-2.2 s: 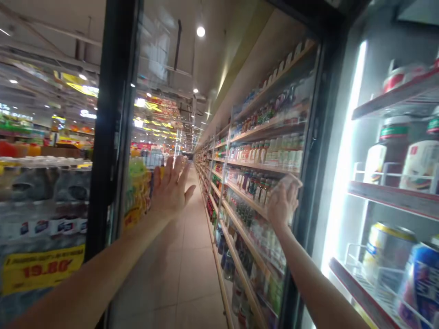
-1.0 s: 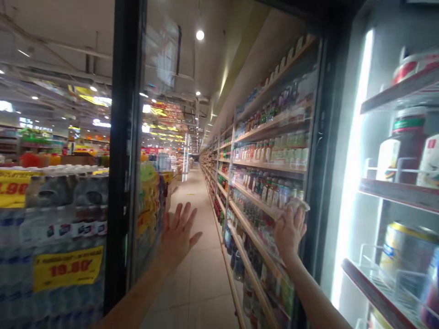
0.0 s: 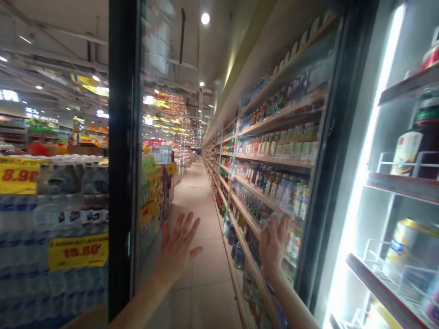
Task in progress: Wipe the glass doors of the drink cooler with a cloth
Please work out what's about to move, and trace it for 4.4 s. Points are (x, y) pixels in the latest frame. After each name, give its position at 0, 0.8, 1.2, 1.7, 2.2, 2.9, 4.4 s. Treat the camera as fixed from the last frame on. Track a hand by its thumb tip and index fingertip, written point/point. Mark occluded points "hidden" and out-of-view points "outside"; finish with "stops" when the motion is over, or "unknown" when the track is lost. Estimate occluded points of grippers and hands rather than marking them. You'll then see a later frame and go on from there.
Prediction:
white cleaning cloth: (276, 224) (256, 237) (272, 233) (292, 239) (292, 234) (264, 225) (272, 210)
left hand: (204, 243)/(199, 219) (202, 257)/(199, 231) (201, 258)/(197, 233) (202, 258)/(197, 233) (201, 260)/(198, 235) (201, 260)/(198, 235) (212, 248)/(211, 218)
right hand: (261, 233)/(264, 217) (246, 250)/(243, 235) (263, 246)/(263, 230) (276, 251)/(279, 236) (270, 244)/(278, 229) (256, 241)/(256, 225) (276, 222)/(274, 206)

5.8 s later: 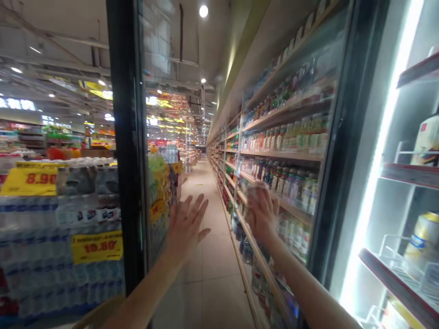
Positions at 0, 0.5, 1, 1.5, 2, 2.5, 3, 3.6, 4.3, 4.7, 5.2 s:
white cleaning cloth: (257, 193) (276, 183) (304, 182) (297, 185) (229, 190) (245, 174) (321, 174) (269, 164) (305, 166) (320, 171) (248, 160)
left hand: (210, 224)/(206, 200) (204, 222)/(201, 197) (210, 209)/(209, 182) (209, 208)/(207, 181) (211, 209)/(207, 181) (212, 210)/(208, 181) (212, 210)/(209, 182) (211, 209)/(209, 180) (210, 197)/(205, 171) stops
right hand: (250, 209)/(248, 195) (255, 203)/(256, 188) (281, 194)/(287, 179) (283, 199)/(283, 186) (241, 202)/(235, 191) (246, 190)/(242, 177) (300, 184)/(305, 171) (264, 184)/(260, 171) (283, 177)/(289, 162) (294, 183)/(300, 168) (246, 179)/(242, 165)

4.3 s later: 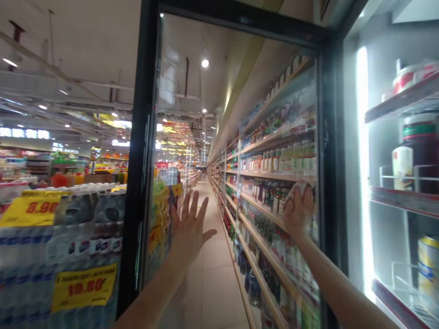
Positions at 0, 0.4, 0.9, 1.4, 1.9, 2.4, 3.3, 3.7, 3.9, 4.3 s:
white cleaning cloth: (300, 192) (315, 197) (247, 187) (263, 187) (279, 185) (268, 160) (292, 173) (271, 177) (254, 183) (257, 180)
left hand: (211, 227)/(206, 200) (209, 225)/(206, 199) (208, 224)/(205, 199) (209, 212)/(209, 185) (212, 211)/(209, 184) (212, 211)/(207, 184) stops
right hand: (281, 204)/(285, 188) (293, 209)/(297, 194) (246, 207)/(241, 193) (269, 200)/(264, 186) (278, 200)/(274, 185) (255, 184)/(254, 170) (280, 190)/(280, 175) (261, 198)/(258, 184) (256, 200)/(250, 187) (253, 199)/(249, 184)

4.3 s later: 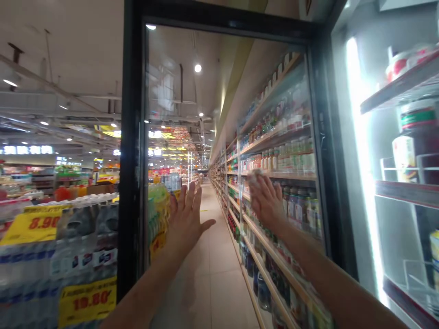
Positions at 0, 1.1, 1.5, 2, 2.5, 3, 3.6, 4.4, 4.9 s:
white cleaning cloth: (254, 180) (224, 204) (223, 193) (224, 183) (241, 217) (218, 165) (204, 188) (215, 217) (224, 169)
left hand: (210, 215)/(200, 188) (212, 214)/(201, 187) (211, 212)/(206, 188) (229, 196)/(230, 178) (243, 228)/(252, 213) (233, 194)/(238, 177) (205, 205)/(213, 189) (203, 224)/(216, 210) (226, 190)/(234, 175)
right hand: (251, 200)/(246, 185) (240, 210)/(228, 200) (232, 210)/(226, 187) (261, 197)/(261, 179) stops

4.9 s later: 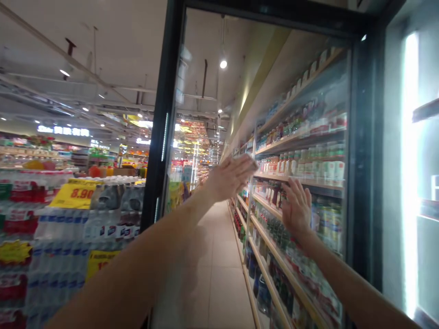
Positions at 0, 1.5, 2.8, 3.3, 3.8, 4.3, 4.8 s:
white cleaning cloth: (246, 165) (224, 158) (196, 178) (223, 196) (245, 203) (221, 146) (242, 161)
left hand: (246, 186)/(256, 173) (226, 179)/(231, 161) (206, 215)/(213, 197) (218, 214)/(228, 199) (238, 214)/(251, 202) (234, 169)/(236, 153) (251, 187)/(258, 171)

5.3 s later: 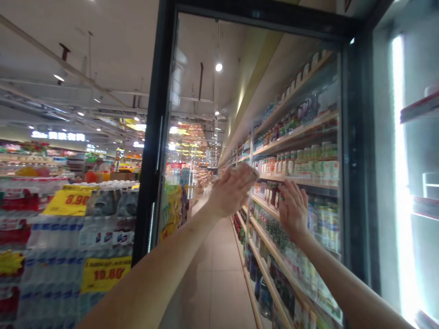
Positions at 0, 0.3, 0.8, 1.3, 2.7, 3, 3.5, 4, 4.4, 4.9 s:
white cleaning cloth: (247, 174) (194, 148) (229, 218) (230, 179) (265, 170) (320, 166) (330, 179) (279, 199) (276, 210) (250, 222)
left hand: (242, 186)/(249, 171) (215, 172)/(214, 154) (220, 224)/(231, 207) (237, 203)/(243, 187) (217, 198)/(216, 178) (214, 196)/(215, 176) (213, 195)/(215, 175) (213, 194)/(215, 175) (208, 223)/(210, 206) (214, 227)/(217, 209)
right hand: (281, 201)/(278, 186) (280, 201)/(277, 186) (279, 201)/(276, 187) (279, 201)/(276, 186) (247, 191)/(247, 175) (293, 177)/(297, 160) (308, 192)/(310, 175) (276, 218)/(274, 200) (271, 231)/(268, 213) (261, 236)/(250, 223)

